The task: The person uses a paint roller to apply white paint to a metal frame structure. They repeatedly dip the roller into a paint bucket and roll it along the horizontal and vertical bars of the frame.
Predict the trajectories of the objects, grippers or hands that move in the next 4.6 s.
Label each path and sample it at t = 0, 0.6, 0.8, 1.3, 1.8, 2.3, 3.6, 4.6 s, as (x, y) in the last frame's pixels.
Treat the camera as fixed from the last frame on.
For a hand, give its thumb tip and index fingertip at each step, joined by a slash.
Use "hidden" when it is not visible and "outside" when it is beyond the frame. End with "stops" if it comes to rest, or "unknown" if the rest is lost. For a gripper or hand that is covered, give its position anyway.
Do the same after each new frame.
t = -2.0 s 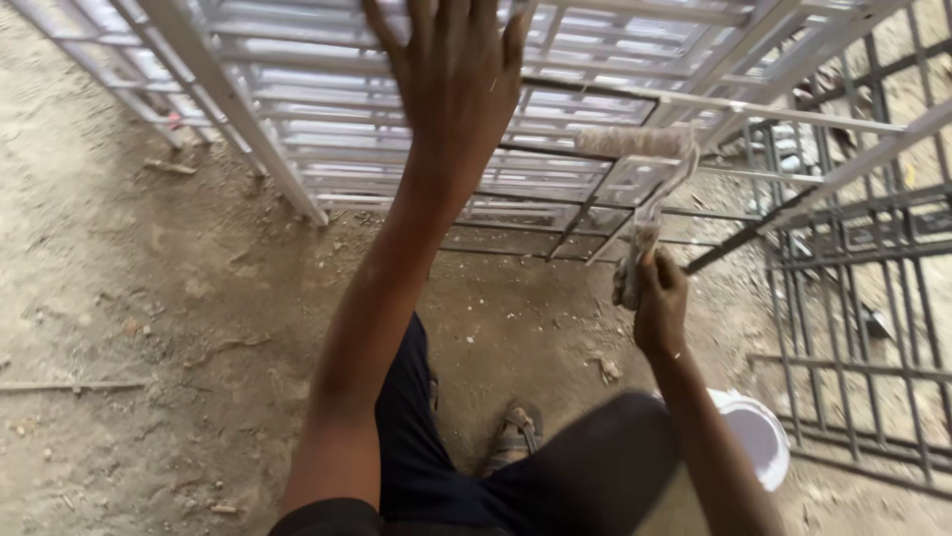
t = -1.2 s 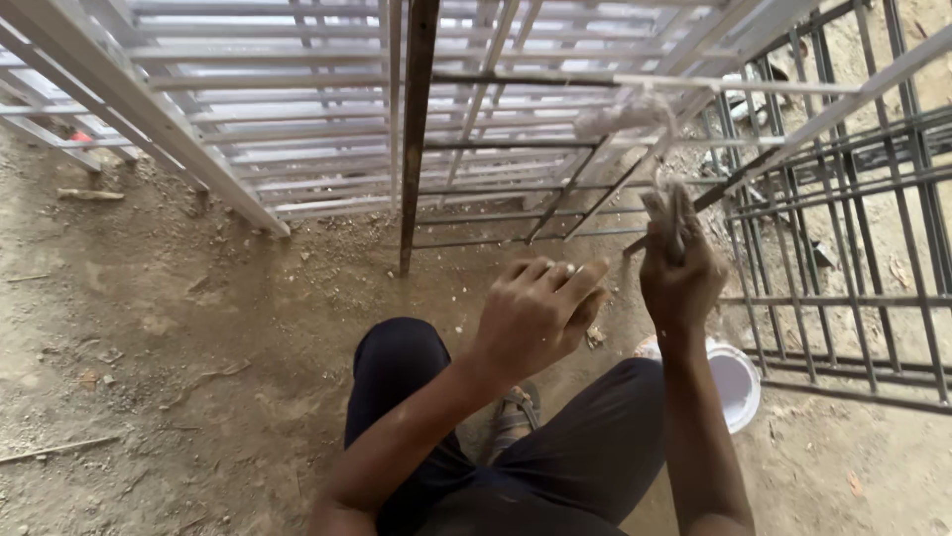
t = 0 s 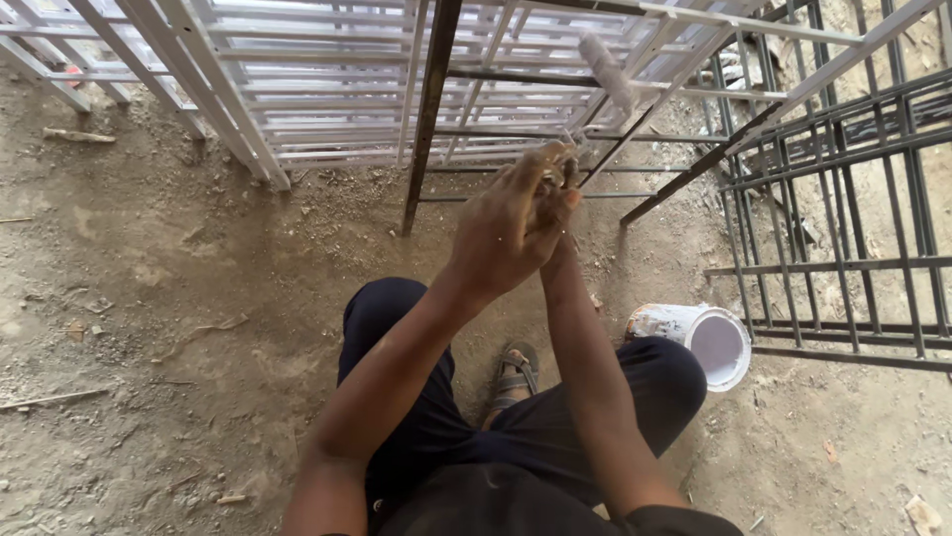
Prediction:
small paint roller: (595, 122) (566, 136) (564, 132) (552, 141) (586, 142) (580, 148) (575, 168) (572, 205)
left hand: (572, 198)/(556, 147) (565, 207)/(550, 154) (548, 222)/(532, 167) (543, 218)/(529, 169) (571, 230)/(559, 182) (609, 240)/(600, 194) (550, 241)/(540, 215) (500, 247)/(503, 239)
right hand: (566, 163)/(540, 141) (532, 191)/(505, 164) (535, 205)/(504, 179) (514, 199)/(490, 168) (573, 188)/(540, 179) (567, 196)/(541, 184) (564, 192)/(541, 178) (578, 216)/(558, 216)

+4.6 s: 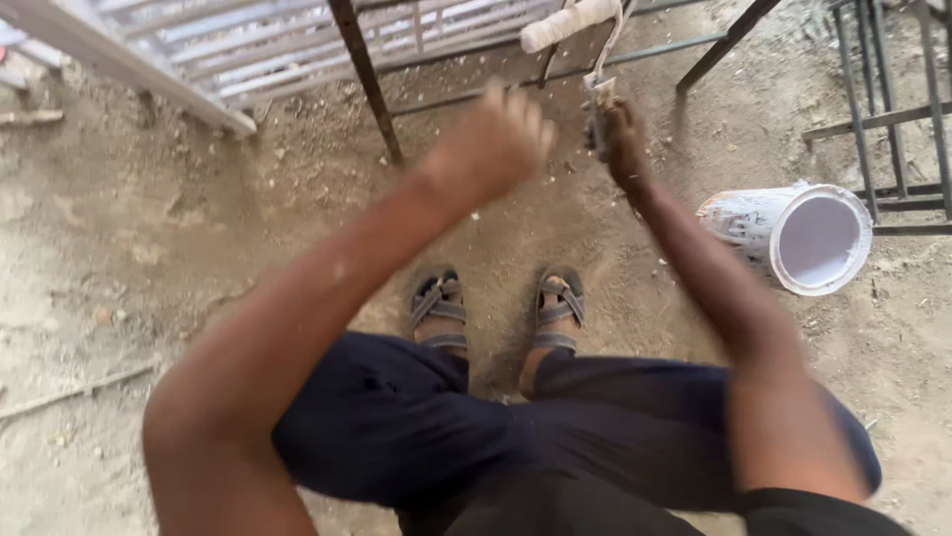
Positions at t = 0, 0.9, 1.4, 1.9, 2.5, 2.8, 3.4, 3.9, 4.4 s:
small paint roller: (599, 71) (562, 128) (596, 135) (608, 91) (611, 102) (608, 116) (602, 151) (579, 142) (612, 112)
left hand: (503, 150)/(505, 138) (501, 215)/(494, 198) (495, 216)/(492, 195) (496, 219)/(492, 197) (504, 224)/(507, 206) (506, 239)/(520, 222) (467, 234)/(489, 216) (466, 247)/(486, 221) (480, 247)/(482, 225)
right hand: (609, 85)/(582, 91) (563, 159)/(546, 169) (611, 165)/(621, 175) (631, 118)/(649, 121) (627, 142)/(643, 124) (617, 177)/(624, 161) (595, 162)/(621, 136) (582, 163)/(587, 152) (603, 122)/(622, 112)

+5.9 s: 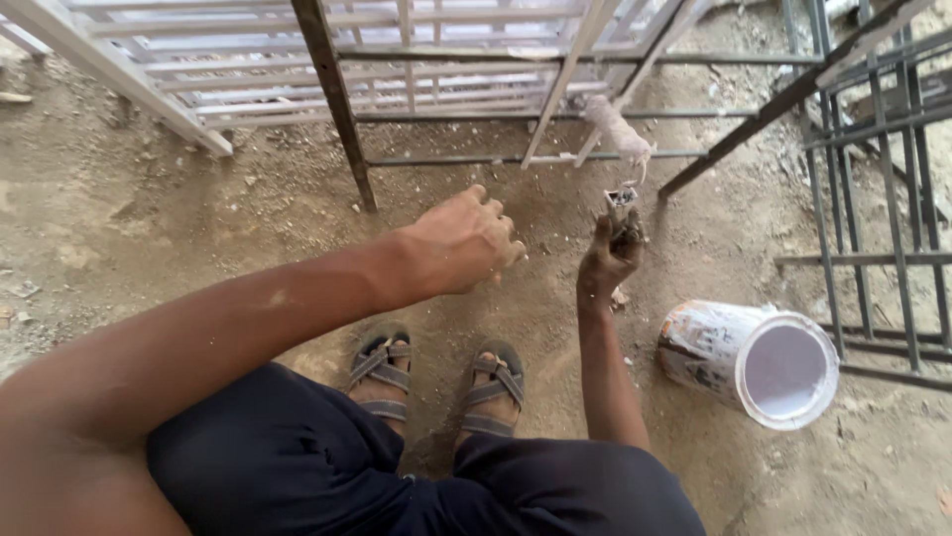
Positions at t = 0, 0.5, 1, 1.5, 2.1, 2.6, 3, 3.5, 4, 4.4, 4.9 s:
small paint roller: (631, 182) (630, 158) (693, 115) (715, 98) (690, 74) (711, 123) (694, 102) (791, 98) (693, 123) (744, 76) (701, 161)
left hand: (487, 275)/(506, 250) (523, 252)/(534, 219) (527, 255)/(533, 236) (522, 253)/(541, 237) (508, 257)/(519, 243) (502, 267)/(521, 250) (504, 261)/(533, 252) (492, 267)/(518, 253) (491, 273)/(511, 252) (481, 273)/(501, 264) (495, 281)/(505, 262)
right hand: (607, 201)/(632, 187) (613, 178)/(624, 174) (716, 159)/(729, 140) (738, 141)/(751, 132) (656, 128)/(698, 115) (677, 164)/(698, 138) (726, 139)/(722, 128) (798, 177)/(794, 150) (715, 172)/(715, 161) (780, 122)/(785, 112) (692, 221)/(703, 202)

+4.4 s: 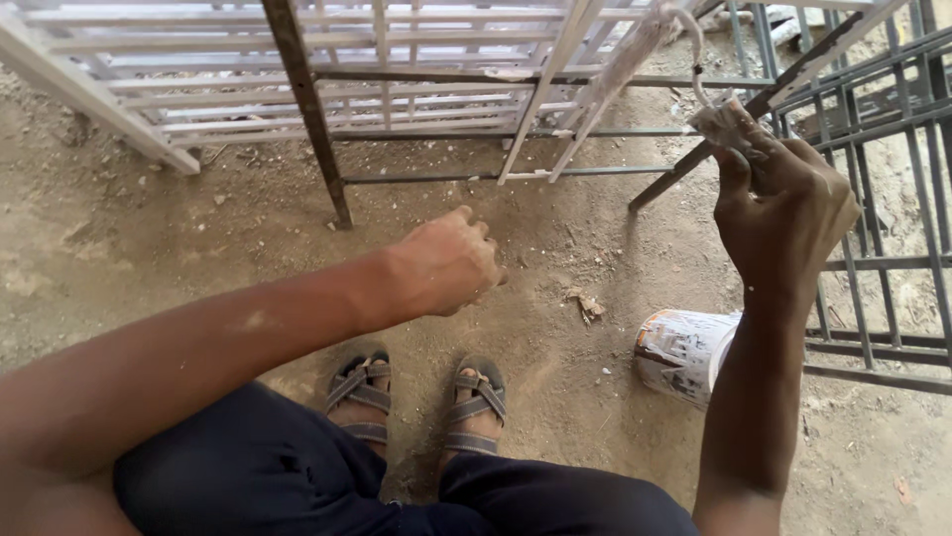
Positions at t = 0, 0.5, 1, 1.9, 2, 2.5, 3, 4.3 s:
small paint roller: (702, 98) (666, 177) (616, 138) (622, 94) (624, 97) (657, 135) (647, 150) (720, 135)
left hand: (460, 289)/(478, 279) (473, 297)/(482, 277) (467, 288)/(482, 278) (467, 294)/(475, 283) (463, 295)/(474, 284) (467, 303)/(476, 284) (460, 304)/(476, 283) (474, 287)/(498, 265)
right hand: (736, 141)/(740, 132) (660, 234)/(670, 216) (634, 163)/(650, 153) (665, 122)/(685, 110) (667, 127)/(685, 110) (680, 171)/(703, 146) (655, 192)/(672, 178) (694, 157)/(667, 139)

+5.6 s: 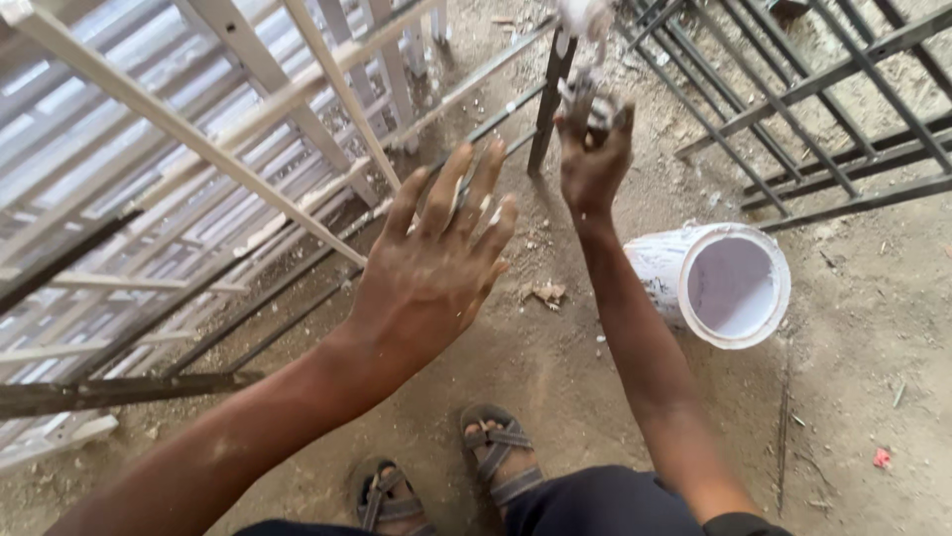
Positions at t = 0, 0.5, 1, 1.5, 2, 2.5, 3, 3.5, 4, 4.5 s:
small paint roller: (589, 74) (618, 39) (606, 53) (554, 89) (556, 100) (563, 87) (559, 103) (530, 106) (463, 180) (473, 149)
left hand: (502, 266)/(509, 199) (448, 295)/(479, 252) (446, 303)/(470, 239) (460, 318)/(474, 255) (462, 323)/(482, 273) (432, 341)/(500, 309) (410, 362)/(483, 331) (421, 384)/(484, 348) (444, 402)/(484, 362) (455, 424)/(487, 379)
right hand: (575, 96)/(601, 80) (597, 76)/(623, 59) (582, 90)/(613, 71) (526, 117)/(565, 78) (535, 126)/(533, 92) (532, 117)/(553, 93) (532, 134)/(549, 102) (493, 144)/(510, 112) (446, 231)/(444, 193) (493, 194)/(464, 175)

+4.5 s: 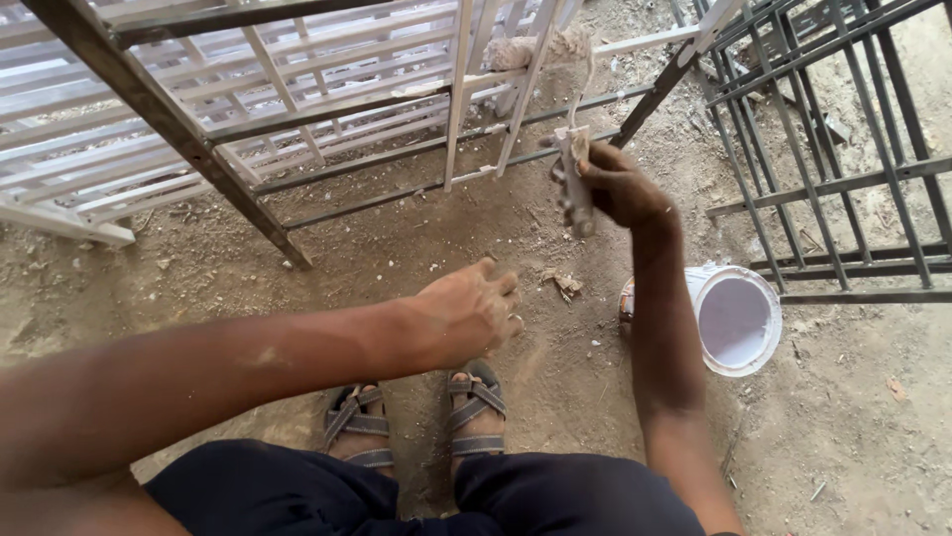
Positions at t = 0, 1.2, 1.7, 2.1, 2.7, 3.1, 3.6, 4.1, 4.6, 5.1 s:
small paint roller: (573, 122) (748, 338) (719, 311) (720, 325) (774, 380) (802, 383) (839, 401) (637, 272) (693, 157) (658, 172)
left hand: (474, 345)/(512, 319) (429, 335)/(478, 318) (405, 343)/(450, 320) (399, 335)/(444, 317) (416, 352)/(457, 320) (375, 340)/(440, 317) (372, 330)/(437, 312) (385, 331)/(437, 310) (377, 337)/(428, 311) (376, 330)/(436, 306)
right hand: (577, 164)/(551, 144) (758, 356)/(781, 361) (711, 322)/(706, 314) (729, 326)/(730, 330) (787, 421)/(793, 411) (802, 425)/(802, 421) (834, 456)/(818, 438) (641, 325)/(615, 302) (679, 184)/(661, 181) (659, 189)/(645, 199)

